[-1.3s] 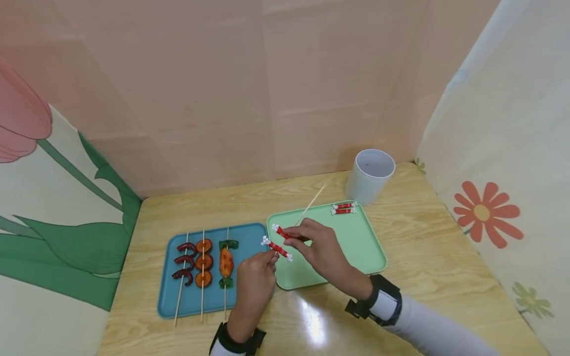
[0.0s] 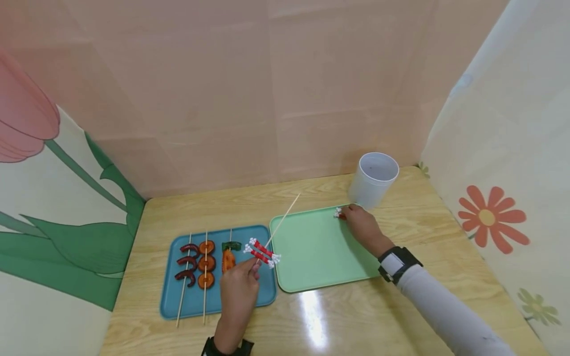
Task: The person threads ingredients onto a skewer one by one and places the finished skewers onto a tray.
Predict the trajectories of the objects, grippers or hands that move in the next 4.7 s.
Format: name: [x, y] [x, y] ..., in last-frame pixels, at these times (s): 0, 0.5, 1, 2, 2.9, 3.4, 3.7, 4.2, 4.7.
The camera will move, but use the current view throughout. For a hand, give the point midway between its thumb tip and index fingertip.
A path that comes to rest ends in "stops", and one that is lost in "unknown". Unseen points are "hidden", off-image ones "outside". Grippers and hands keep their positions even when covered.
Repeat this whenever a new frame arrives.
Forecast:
wooden skewer: [275, 230] [293, 233] [292, 233] [292, 234] [291, 227] [274, 233] [277, 235] [294, 235] [294, 236]
red and white toy crab stick: [259, 256] [270, 259] [269, 258] [272, 258] [272, 251] [257, 258] [259, 260] [273, 259] [272, 258]
red and white toy crab stick: [265, 250] [276, 254] [275, 253] [276, 252] [277, 246] [261, 252] [264, 254] [277, 253] [277, 253]
red and white toy crab stick: [344, 216] [325, 199] [323, 200] [320, 201] [281, 242] [265, 247] [268, 249] [282, 248] [282, 248]
red and white toy crab stick: [342, 209] [342, 209] [342, 209] [342, 209] [342, 209] [346, 209] [346, 213] [331, 206] [321, 202]
right hand: [359, 214] [340, 200] [338, 200] [335, 203] [307, 231] [364, 207] [365, 212] [345, 208] [337, 204]

